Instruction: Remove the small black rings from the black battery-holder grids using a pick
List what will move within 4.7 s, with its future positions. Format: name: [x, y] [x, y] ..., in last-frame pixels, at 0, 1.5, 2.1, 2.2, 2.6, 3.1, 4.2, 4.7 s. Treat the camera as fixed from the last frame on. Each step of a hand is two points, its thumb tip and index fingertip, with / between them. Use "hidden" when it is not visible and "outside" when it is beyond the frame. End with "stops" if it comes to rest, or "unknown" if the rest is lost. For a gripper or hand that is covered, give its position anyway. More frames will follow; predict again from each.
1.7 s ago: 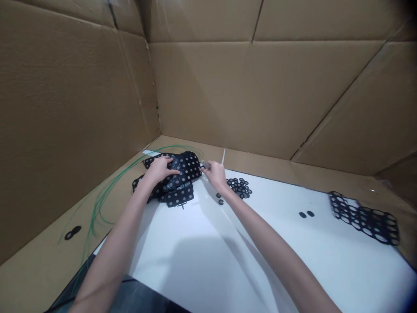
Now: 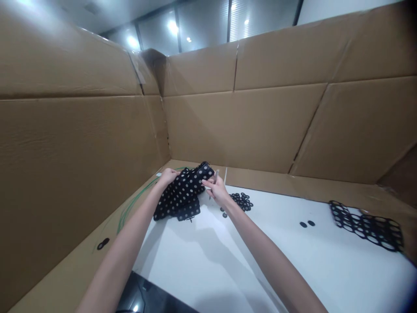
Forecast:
metal pick: [214, 182] [312, 232] [302, 215] [303, 214] [301, 213] [308, 213] [303, 225] [302, 282]
black dotted grid strip: [187, 185] [299, 298] [301, 296] [301, 294] [302, 292] [299, 285] [277, 245] [273, 237]
left hand: [184, 171]/[182, 175] [275, 230]/[272, 216] [272, 235]/[274, 221] [273, 236]/[274, 223] [273, 241]/[280, 232] [272, 237]/[277, 224] [251, 236]/[249, 224] [247, 231]/[251, 219]
right hand: [201, 181]/[207, 174] [297, 239]/[292, 230] [285, 221]/[283, 221] [285, 222]/[283, 221] [282, 221]/[279, 219] [300, 210]/[290, 205] [293, 224]/[291, 225] [295, 277]/[302, 284]

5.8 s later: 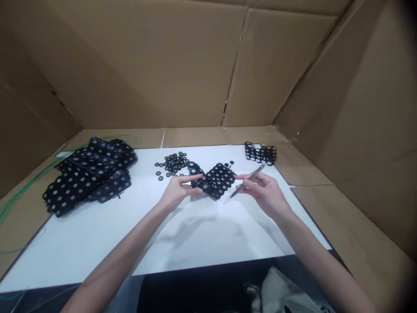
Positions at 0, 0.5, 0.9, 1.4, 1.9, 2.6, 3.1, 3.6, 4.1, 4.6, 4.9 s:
metal pick: [248, 181] [199, 171] [196, 174] [196, 175] [192, 176] [190, 180] [194, 177] [194, 175] [197, 171] stops
black dotted grid strip: [212, 181] [204, 183] [202, 183] [203, 181] [206, 180] [206, 179] [207, 179] [206, 180] [205, 185] stops
left hand: [203, 191]/[202, 175] [192, 195]/[192, 181] [191, 196]/[194, 182] [191, 195]/[194, 183] [190, 193]/[194, 185] [190, 193]/[194, 189] [188, 198]/[192, 183] [186, 194]/[191, 183] [188, 199]/[192, 180] [190, 199]/[191, 184] [189, 194]/[191, 183]
right hand: [242, 180]/[240, 179] [193, 176]/[193, 177] [190, 180]/[190, 181] [189, 181]/[189, 182] [186, 181]/[186, 183] [183, 184]/[187, 187] [187, 182]/[188, 184] [190, 177]/[191, 178] [192, 174]/[192, 174] [189, 177]/[191, 178] [190, 176]/[191, 177]

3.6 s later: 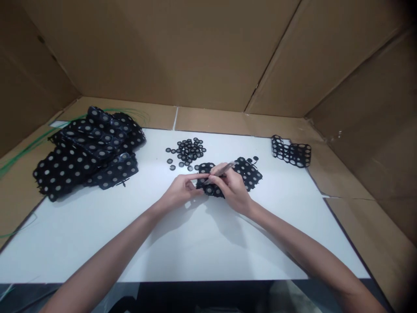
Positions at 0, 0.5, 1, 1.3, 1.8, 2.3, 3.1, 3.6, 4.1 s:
metal pick: [220, 172] [224, 167] [223, 168] [224, 169] [222, 170] [217, 173] [227, 165] stops
black dotted grid strip: [229, 177] [228, 184] [228, 184] [228, 184] [228, 184] [230, 182] [228, 189] stops
left hand: [204, 192]/[208, 177] [207, 198]/[210, 175] [209, 199]/[210, 180] [209, 193]/[210, 179] [207, 194]/[211, 177] [207, 194]/[211, 177] [207, 196]/[209, 174] stops
right hand: [214, 174]/[214, 175] [216, 170]/[217, 171] [213, 173]/[215, 175] [214, 173]/[215, 175] [212, 175]/[212, 177] [210, 176]/[209, 180] [220, 166]/[221, 168] [215, 169]/[214, 172] [214, 167]/[213, 170]

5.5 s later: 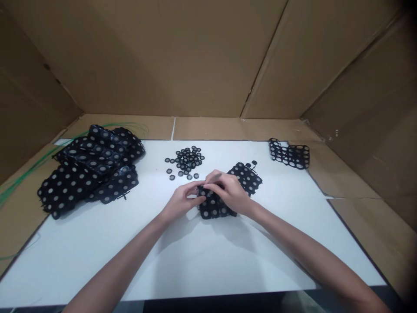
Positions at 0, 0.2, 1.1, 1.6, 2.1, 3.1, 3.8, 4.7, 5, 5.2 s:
metal pick: [214, 178] [210, 183] [215, 182] [215, 187] [213, 198] [212, 190] [234, 168] [229, 176] [240, 174] [276, 164]
black dotted grid strip: [229, 191] [228, 192] [226, 194] [225, 193] [225, 191] [224, 192] [223, 196] [222, 201] [226, 200] [233, 200]
left hand: [206, 197]/[209, 183] [205, 199]/[205, 185] [205, 197]/[207, 186] [205, 197]/[206, 185] [205, 195]/[206, 183] [204, 199]/[208, 187] [205, 197]/[207, 185] [209, 198]/[194, 165] [213, 204]/[195, 157] [206, 210]/[198, 175]
right hand: [207, 183]/[206, 187] [205, 189]/[205, 195] [209, 185]/[209, 187] [209, 190]/[207, 192] [210, 198]/[203, 204] [208, 189]/[205, 194] [225, 169]/[226, 170] [219, 171]/[209, 174] [216, 184]/[218, 183] [241, 177]/[242, 177]

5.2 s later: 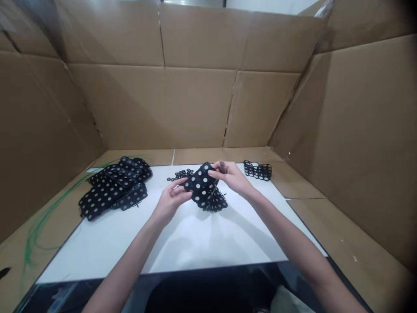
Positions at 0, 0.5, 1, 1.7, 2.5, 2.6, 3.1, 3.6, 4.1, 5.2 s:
metal pick: [223, 167] [237, 170] [214, 182] [211, 188] [208, 194] [207, 193] [208, 192] [207, 199] [207, 197] [244, 167]
black dotted grid strip: [207, 189] [206, 192] [202, 199] [201, 200] [199, 206] [199, 206] [199, 201] [198, 205] [198, 204] [202, 205]
left hand: [192, 194]/[189, 179] [199, 176]/[196, 171] [200, 181]/[199, 179] [195, 182]/[197, 183] [195, 186]/[197, 190] [194, 185]/[196, 189] [193, 184]/[192, 182] [193, 189]/[190, 186] [194, 188]/[188, 185] [194, 188]/[193, 187]
right hand: [207, 173]/[210, 176] [221, 171]/[226, 164] [203, 178]/[198, 176] [200, 185]/[198, 181] [198, 190]/[196, 190] [198, 189]/[195, 188] [197, 191]/[197, 188] [198, 192]/[197, 193] [198, 192]/[198, 195] [238, 162]/[237, 164]

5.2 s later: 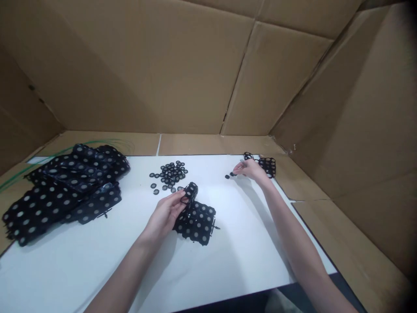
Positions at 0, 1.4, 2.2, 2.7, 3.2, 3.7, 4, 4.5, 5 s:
metal pick: [247, 163] [210, 187] [194, 208] [193, 210] [196, 207] [204, 190] [211, 186] [215, 183] [193, 166]
black dotted grid strip: [194, 217] [191, 216] [189, 223] [189, 223] [187, 223] [187, 221] stops
small black ring: hidden hidden hidden hidden [181, 199] [185, 191] [200, 175] [197, 180] [182, 170]
left hand: [183, 193]/[183, 191] [187, 198]/[188, 191] [184, 191]/[186, 197] [186, 195]/[185, 204] [179, 187]/[180, 196] [177, 187]/[176, 194] [169, 185]/[167, 194] [172, 188]/[170, 193] [176, 187]/[172, 188]
right hand: [240, 157]/[238, 158] [190, 190]/[187, 187] [185, 200]/[182, 199] [190, 198]/[188, 204] [187, 200]/[182, 202] [189, 189]/[193, 189] [198, 175]/[203, 177] [197, 177]/[194, 177] [183, 167]/[179, 168]

